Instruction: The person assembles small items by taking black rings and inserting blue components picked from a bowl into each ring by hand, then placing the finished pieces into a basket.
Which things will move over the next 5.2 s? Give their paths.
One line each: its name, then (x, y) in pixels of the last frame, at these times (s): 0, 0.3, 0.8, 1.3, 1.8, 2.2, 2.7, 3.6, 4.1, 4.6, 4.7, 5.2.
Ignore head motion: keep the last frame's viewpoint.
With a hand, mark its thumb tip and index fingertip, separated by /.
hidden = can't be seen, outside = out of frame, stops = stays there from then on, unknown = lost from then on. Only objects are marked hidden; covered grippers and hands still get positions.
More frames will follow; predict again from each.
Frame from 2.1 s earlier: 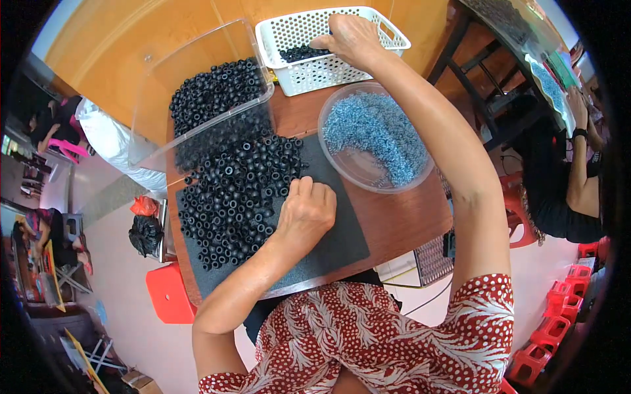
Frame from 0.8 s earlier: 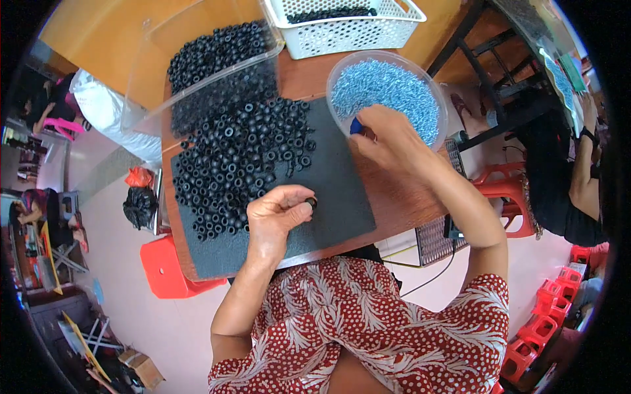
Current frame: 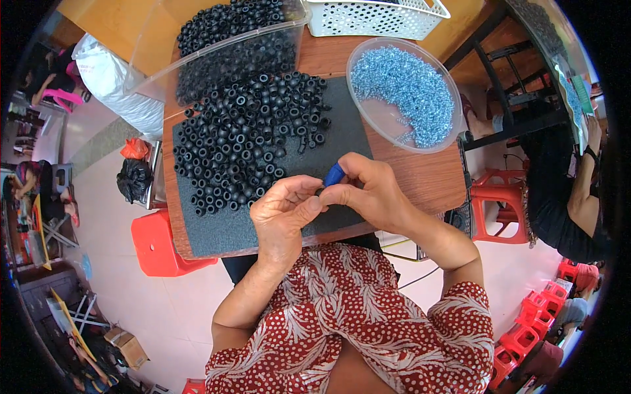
black plastic ring: (319, 192) (316, 197) (310, 206) (303, 206) (310, 197) (314, 196) (317, 196) (314, 193) (317, 191) (322, 191) (323, 191) (328, 192)
left hand: (319, 198)/(316, 181) (321, 205)/(318, 187) (309, 212)/(308, 195) (301, 211)/(300, 195) (306, 200)/(307, 184) (314, 200)/(314, 184) (318, 201)/(318, 184) (316, 197)/(316, 184) (317, 195)/(318, 183) (322, 193)/(326, 185) stops
right hand: (324, 195)/(339, 189) (320, 197)/(335, 195) (316, 164)/(306, 151) (317, 179)/(314, 164) (329, 193)/(332, 182) (328, 196)/(332, 189) (330, 195)/(334, 186) (327, 192)/(335, 183) (329, 190)/(334, 181) (337, 196)/(339, 188) (340, 202)/(340, 190) (326, 213)/(339, 189)

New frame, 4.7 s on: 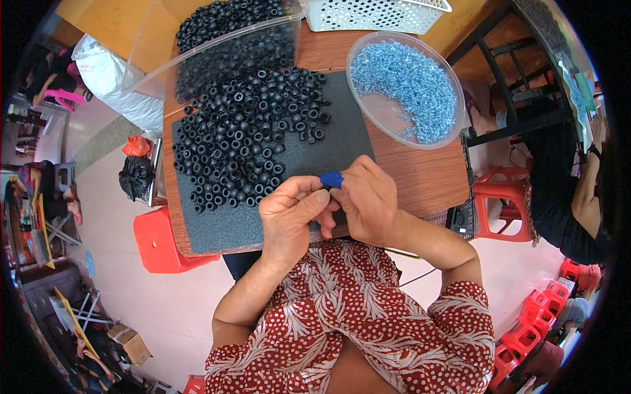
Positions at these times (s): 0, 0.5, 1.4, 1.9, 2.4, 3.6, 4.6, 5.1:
black plastic ring: (318, 134) (318, 134) (318, 134) (318, 134) (318, 134) hidden (322, 192) (318, 190)
left hand: (322, 191)/(326, 183) (320, 189)/(323, 184) (318, 196)/(333, 199) (324, 199)/(335, 204) (315, 169)/(317, 150) (328, 193)/(337, 178) (320, 199)/(319, 186) (314, 191)/(313, 178)
right hand: (340, 199)/(340, 186) (325, 209)/(339, 186) (330, 206)/(352, 199) (333, 215)/(352, 207) (360, 91)/(391, 91) (382, 97)/(381, 96) (376, 111)/(376, 106) (370, 109)/(374, 107)

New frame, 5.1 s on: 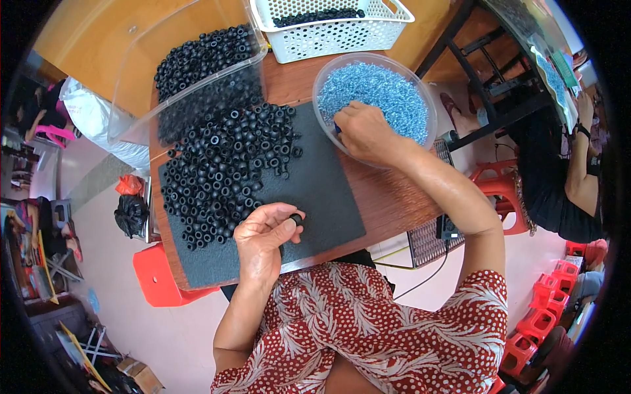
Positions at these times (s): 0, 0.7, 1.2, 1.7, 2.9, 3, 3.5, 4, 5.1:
black plastic ring: (296, 220) (293, 215) (296, 221) (294, 223) (279, 227) (277, 227) (281, 227) (285, 221) (283, 217)
left hand: (293, 221)/(291, 209) (295, 219)/(290, 199) (303, 226)/(292, 201) (302, 228)/(295, 210) (283, 229)/(279, 216) (282, 229)/(279, 215) (284, 229)/(282, 216) (286, 224)/(284, 210) (283, 219)/(285, 208)
right hand: (341, 133)/(345, 130) (347, 151)/(352, 144) (310, 222)/(318, 209) (302, 221)/(311, 219) (311, 199)/(307, 192) (310, 196)/(311, 187) (314, 197)/(315, 190) (307, 217)/(305, 205) (308, 217)/(307, 207)

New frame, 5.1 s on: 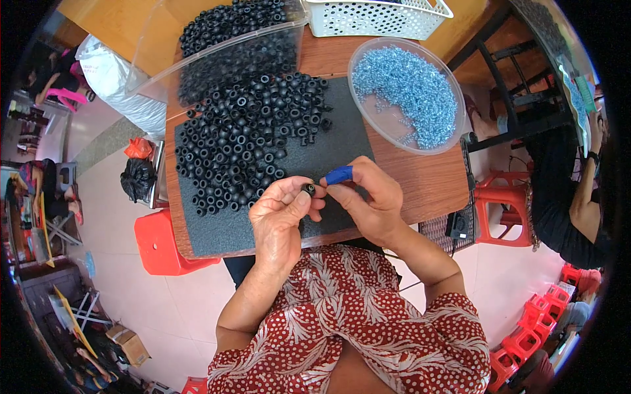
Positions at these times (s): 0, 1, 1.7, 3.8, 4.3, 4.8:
black plastic ring: (309, 189) (308, 186) (314, 236) (326, 241) (322, 231) (317, 221)
left hand: (307, 192)/(310, 181) (307, 189)/(304, 177) (310, 246)/(314, 223) (316, 235)/(329, 227) (321, 230)/(330, 224) (318, 216)/(321, 210)
right hand: (333, 193)/(334, 182) (324, 205)/(326, 191) (334, 240)/(332, 229) (342, 238)/(342, 232) (339, 231)/(343, 225) (334, 221)/(332, 208)

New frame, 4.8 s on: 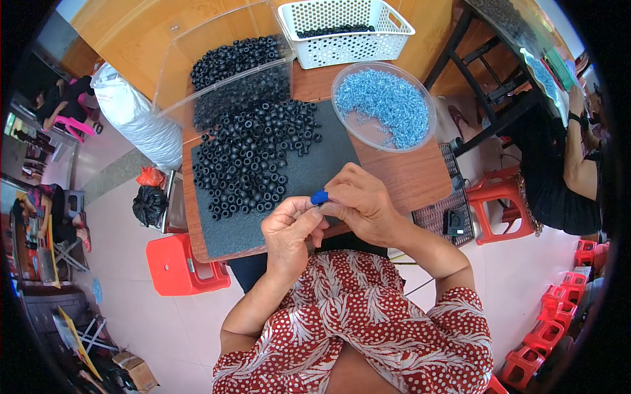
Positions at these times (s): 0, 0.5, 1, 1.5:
black plastic ring: (315, 213) (311, 205) stops
left hand: (316, 208)/(318, 205) (311, 207)/(312, 195) stops
right hand: (328, 209)/(326, 197) (325, 200)/(323, 188) stops

